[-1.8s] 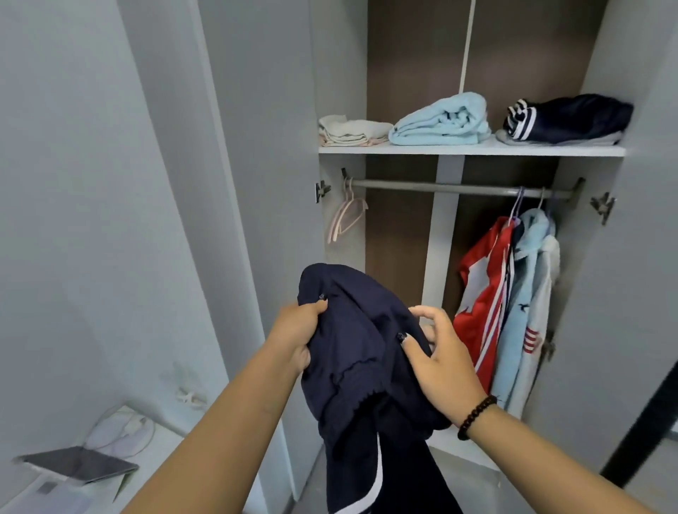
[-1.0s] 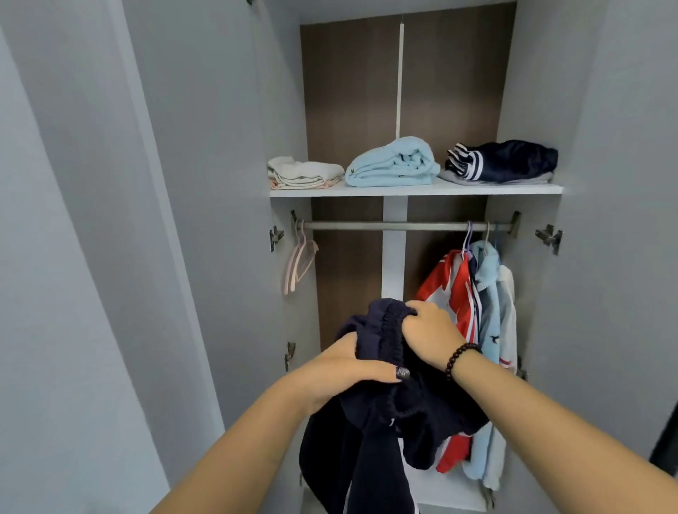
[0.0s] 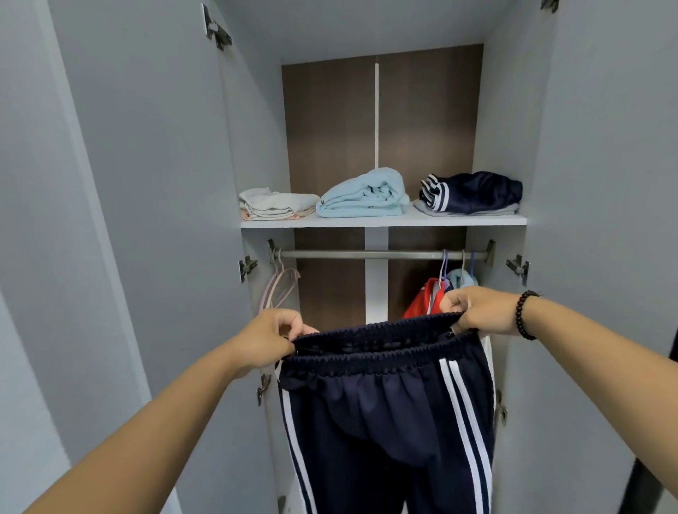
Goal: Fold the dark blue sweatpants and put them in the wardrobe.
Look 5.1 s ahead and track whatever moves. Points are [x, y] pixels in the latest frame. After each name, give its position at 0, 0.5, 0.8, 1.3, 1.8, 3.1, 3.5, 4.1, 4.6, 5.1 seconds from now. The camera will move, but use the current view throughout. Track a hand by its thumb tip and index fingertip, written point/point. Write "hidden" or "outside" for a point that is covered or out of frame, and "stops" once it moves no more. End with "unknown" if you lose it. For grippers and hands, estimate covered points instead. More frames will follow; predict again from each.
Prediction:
dark blue sweatpants with white stripes: [387, 424] [395, 413] [390, 423] [369, 401] [369, 406] [357, 394] [394, 400] [381, 456] [408, 463] [382, 456]
left hand: [277, 350]/[288, 341] [299, 320]/[323, 333] [322, 364]/[310, 348] [319, 310]/[295, 300] [346, 306]/[345, 307] [311, 291]/[310, 278] [360, 386]/[367, 371] [318, 343]/[345, 347] [378, 420]/[385, 413] [379, 370]/[381, 362]
right hand: [456, 332]/[452, 322] [459, 311]/[440, 324] [449, 352]/[454, 344] [443, 272]/[462, 273] [402, 293]/[405, 290] [357, 265]/[357, 246] [378, 242]/[379, 246] [433, 375]/[396, 383] [405, 406]/[394, 384] [410, 400]/[404, 386]

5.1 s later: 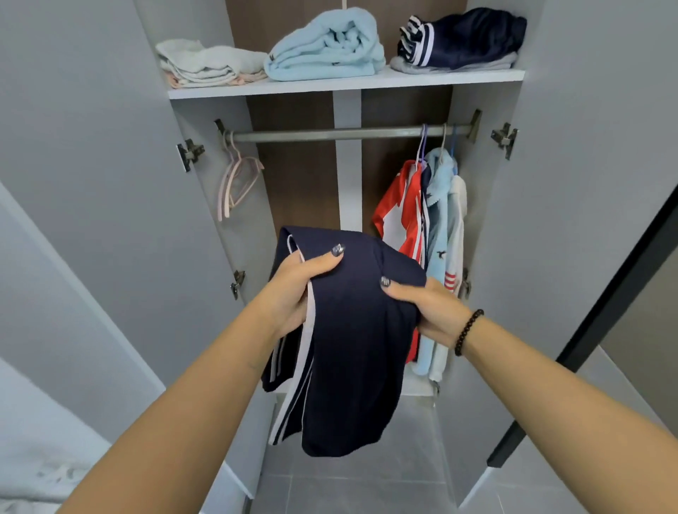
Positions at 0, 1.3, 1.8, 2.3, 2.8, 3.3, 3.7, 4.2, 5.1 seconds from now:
dark blue sweatpants with white stripes: [347, 334] [296, 329] [135, 493] hidden hidden hidden hidden hidden hidden
left hand: [341, 253]/[346, 245] [199, 231]/[194, 246] outside unknown
right hand: [377, 281]/[372, 269] [332, 217]/[332, 205] [138, 291]/[142, 278] unknown

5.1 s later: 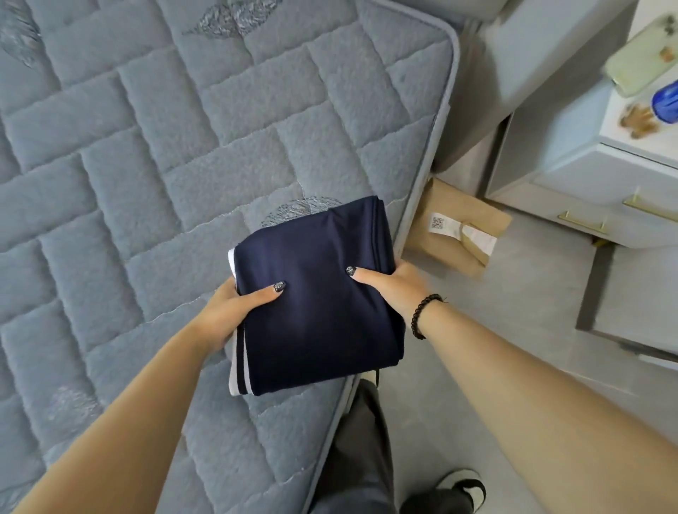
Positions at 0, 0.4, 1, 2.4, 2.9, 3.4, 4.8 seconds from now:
dark blue sweatpants with white stripes: [316, 299] [452, 339] hidden hidden hidden hidden hidden
left hand: [287, 285]/[276, 272] [426, 331]/[399, 288] unknown
right hand: [350, 268]/[360, 259] [519, 314]/[521, 301] unknown

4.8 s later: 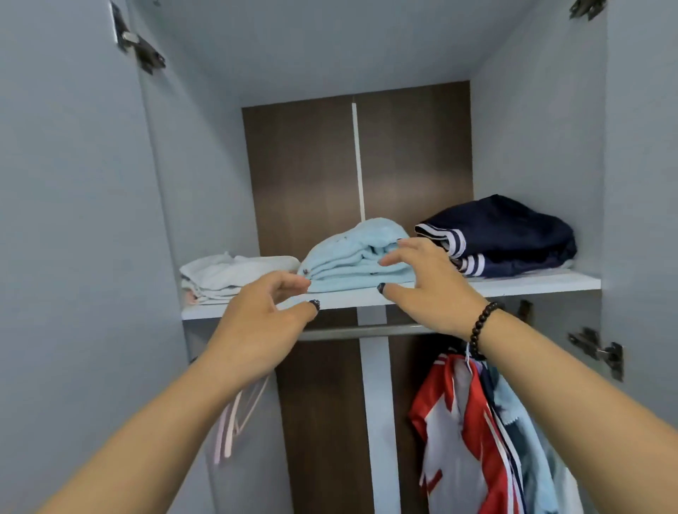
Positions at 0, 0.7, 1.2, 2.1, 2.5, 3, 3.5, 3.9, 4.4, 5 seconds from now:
plain white wardrobe door: [85, 286] [85, 286] outside [185, 386] [260, 351] [276, 315] [268, 308] [265, 304] [271, 300] [273, 329]
left hand: [314, 302]/[315, 279] outside outside outside/[146, 513] [386, 488]/[289, 405] [408, 430]/[328, 375] [411, 411]/[341, 359] [407, 402]/[339, 356] [397, 414]/[349, 367] outside
right hand: [382, 285]/[376, 261] outside outside [319, 475]/[207, 473] [393, 465]/[335, 400] [433, 375]/[379, 336] [429, 351]/[385, 320] [426, 363]/[383, 319] [466, 372]/[424, 316] outside

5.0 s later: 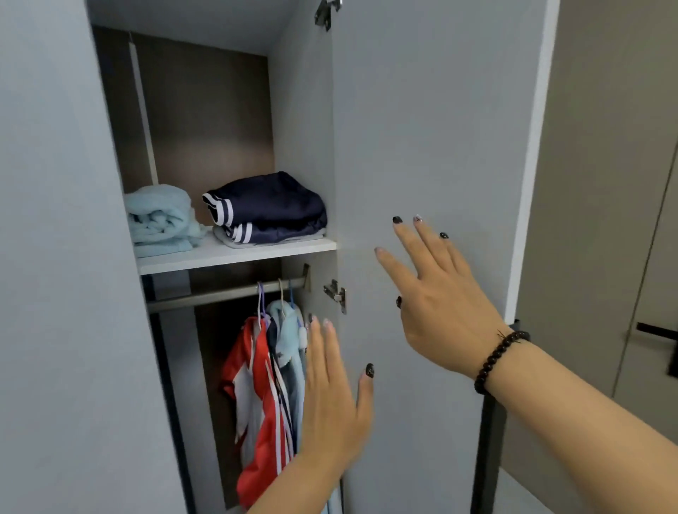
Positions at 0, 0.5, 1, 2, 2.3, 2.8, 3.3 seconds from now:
white wardrobe door with black handle: [429, 265] [429, 265] [398, 271] [290, 264] stops
left hand: [369, 369]/[321, 323] [535, 390]/[491, 331] [483, 429]/[441, 340] [206, 411]/[166, 357] [179, 387]/[124, 344] [166, 350]/[56, 326] [168, 356]/[64, 331]
right hand: [414, 305]/[388, 254] [514, 303]/[495, 252] [467, 306]/[445, 278] [170, 307]/[160, 295] [147, 295]/[135, 259] [169, 283]/[168, 247] [186, 291]/[180, 256]

